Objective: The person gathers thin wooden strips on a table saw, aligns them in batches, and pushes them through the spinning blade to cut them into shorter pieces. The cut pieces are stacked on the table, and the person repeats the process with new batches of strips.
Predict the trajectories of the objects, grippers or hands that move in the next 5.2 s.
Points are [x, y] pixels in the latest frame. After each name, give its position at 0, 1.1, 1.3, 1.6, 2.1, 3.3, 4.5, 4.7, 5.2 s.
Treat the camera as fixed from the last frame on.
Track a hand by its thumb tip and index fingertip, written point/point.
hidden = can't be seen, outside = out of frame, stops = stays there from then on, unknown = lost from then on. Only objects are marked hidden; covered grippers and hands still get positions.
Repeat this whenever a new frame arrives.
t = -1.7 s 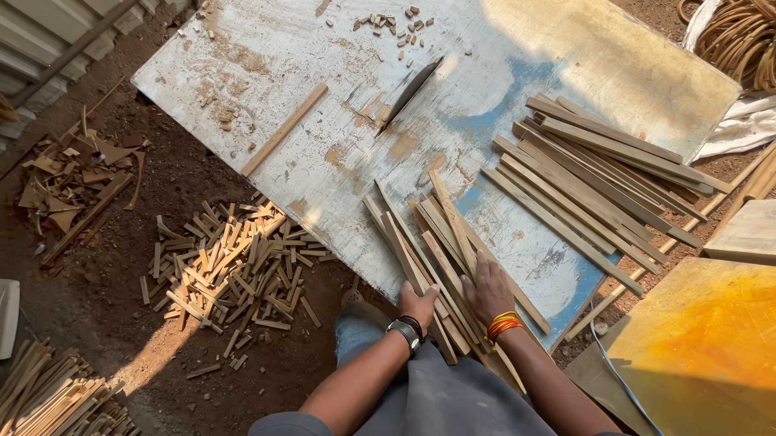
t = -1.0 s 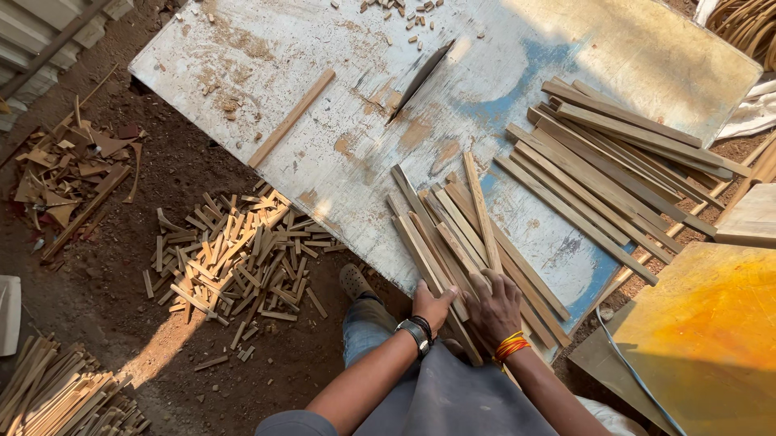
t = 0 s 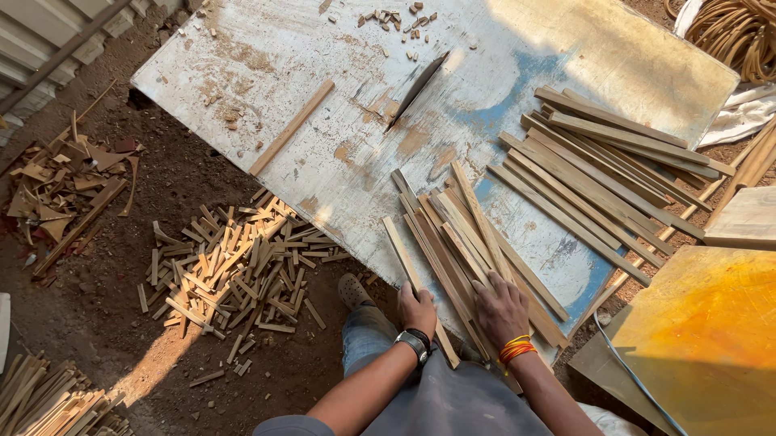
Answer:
left hand: [425, 286]/[419, 282] [444, 266]/[396, 239] [445, 264]/[399, 237] [451, 254]/[401, 237] [464, 261]/[403, 234] [457, 256]/[395, 230] [447, 276]/[421, 250] [450, 279]/[439, 265] [464, 283]/[455, 266]
right hand: [477, 299]/[476, 282] [477, 289]/[496, 262] [488, 296]/[491, 276] [479, 300]/[486, 287] [492, 286]/[500, 277] [483, 297]/[481, 275] [488, 283]/[499, 251] [488, 277]/[498, 247] [500, 270]/[512, 260]

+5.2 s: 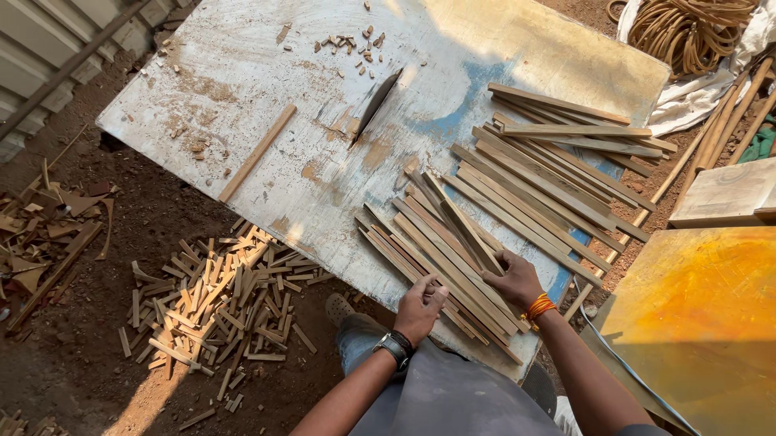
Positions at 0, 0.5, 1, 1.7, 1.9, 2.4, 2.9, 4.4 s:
bundle of thin wooden strips: [443, 260] [445, 266] [441, 273] [438, 280] [438, 281] [442, 284] stops
left hand: [445, 290]/[436, 274] [405, 248]/[408, 233] [379, 271]/[382, 264] [429, 276]/[369, 265] [431, 274]/[372, 266] [425, 279]/[387, 278] [432, 276]/[395, 279] [422, 275]/[399, 274]
right hand: [480, 274]/[491, 262] [523, 255]/[517, 255] [495, 269]/[500, 252] [452, 270]/[466, 252] [455, 273]/[468, 252] [453, 284]/[467, 251] [462, 269]/[469, 253] [455, 274]/[462, 258]

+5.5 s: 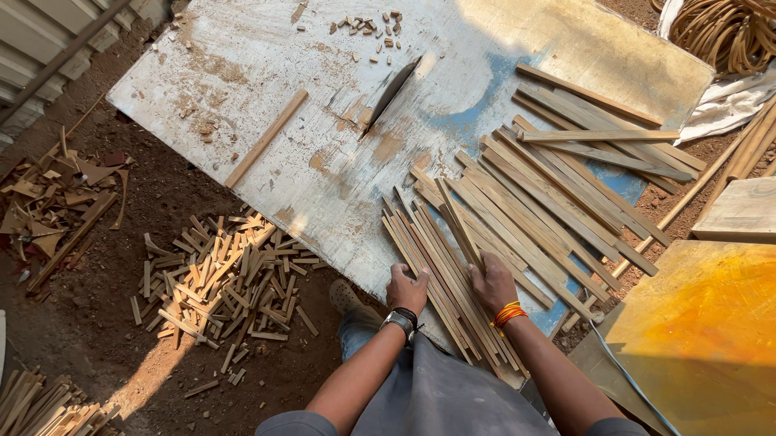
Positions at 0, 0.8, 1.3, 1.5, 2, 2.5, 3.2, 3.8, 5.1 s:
bundle of thin wooden strips: [451, 281] [448, 282] [443, 285] [451, 296] [479, 308] [486, 313] stops
left hand: [428, 269]/[405, 265] [428, 272]/[406, 267] [340, 235]/[327, 215] [367, 232]/[368, 206] [405, 265]/[408, 228] [398, 262]/[405, 237] [395, 288]/[397, 252] [401, 305]/[392, 264] [432, 319]/[450, 283]
right hand: [465, 261]/[474, 248] [453, 295]/[474, 263] [455, 333]/[458, 266] [457, 335]/[462, 271] [460, 342]/[469, 296] [454, 337]/[460, 295] [447, 333]/[451, 292] [450, 336]/[456, 295] [454, 333]/[467, 296]

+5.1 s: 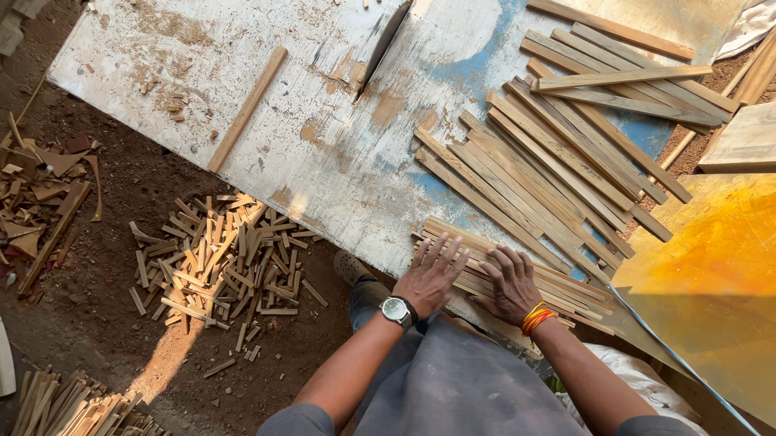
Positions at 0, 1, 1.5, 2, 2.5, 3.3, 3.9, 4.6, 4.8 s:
bundle of thin wooden strips: [507, 276] [494, 289] [504, 295] [503, 278] [504, 271] stops
loose pile of long wooden strips: [580, 137] [598, 93] [603, 78] stops
left hand: [446, 286]/[462, 249] [448, 285]/[477, 247] [456, 303]/[481, 259] [417, 223]/[415, 205] [422, 215]/[434, 209] [409, 225]/[418, 223] [411, 242]/[414, 230] [411, 242]/[413, 240] [407, 241]/[409, 240]
right hand: [469, 298]/[480, 260] [529, 196]/[539, 145] [544, 201]/[568, 142] [485, 311]/[503, 260] [484, 302]/[493, 256] [489, 305]/[496, 262] [493, 301]/[500, 254] stops

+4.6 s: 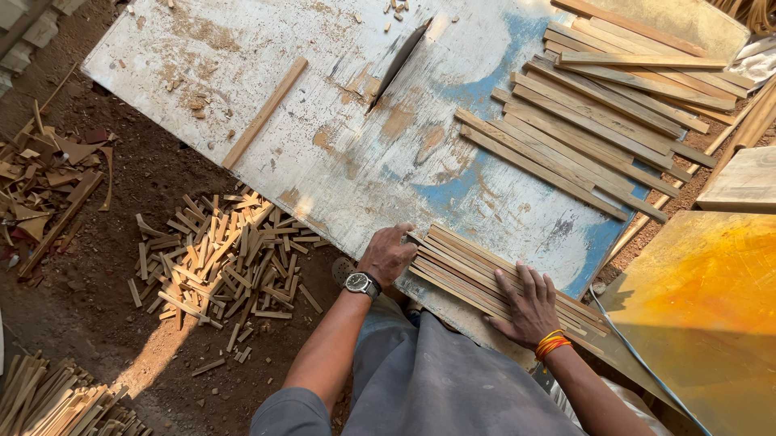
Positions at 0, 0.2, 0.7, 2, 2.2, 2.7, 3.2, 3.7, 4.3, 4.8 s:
bundle of thin wooden strips: [503, 283] [504, 284] [498, 281] [455, 178] [456, 180] [460, 179] [464, 170] [469, 162] [476, 153] [475, 145]
left hand: [410, 252]/[412, 250] [406, 250]/[408, 249] [402, 272]/[400, 251] [323, 250]/[319, 226] [320, 251]/[318, 227] [316, 253]/[320, 232] [318, 259]/[320, 234] [317, 262]/[317, 233] [315, 264]/[317, 236] [310, 260]/[311, 234]
right hand: [485, 319]/[497, 272] [486, 321]/[498, 274] [484, 314]/[492, 268] [437, 212]/[457, 159] [439, 210]/[458, 158] [446, 211]/[463, 157] [447, 205]/[466, 151] [453, 195]/[470, 142] [455, 189]/[473, 135] [455, 178]/[475, 126]

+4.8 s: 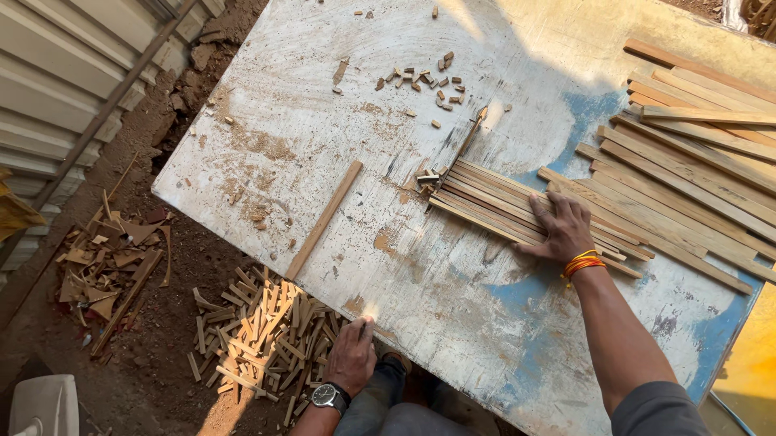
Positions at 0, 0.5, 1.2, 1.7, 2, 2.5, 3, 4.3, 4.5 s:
bundle of thin wooden strips: [533, 216] [540, 205] [461, 290] [418, 273] [427, 253] [442, 226] [447, 220] [491, 223] [499, 224]
left hand: [369, 346]/[368, 319] [372, 343]/[370, 315] [387, 316]/[382, 271] [345, 281]/[370, 215] [359, 261]/[383, 197] [372, 236]/[399, 171] [377, 229]/[404, 164] unknown
right hand: [514, 251]/[531, 196] [517, 242]/[536, 182] [444, 322]/[456, 267] [404, 306]/[436, 252] [459, 308]/[498, 256] [474, 282]/[511, 229] [480, 278]/[515, 225] unknown

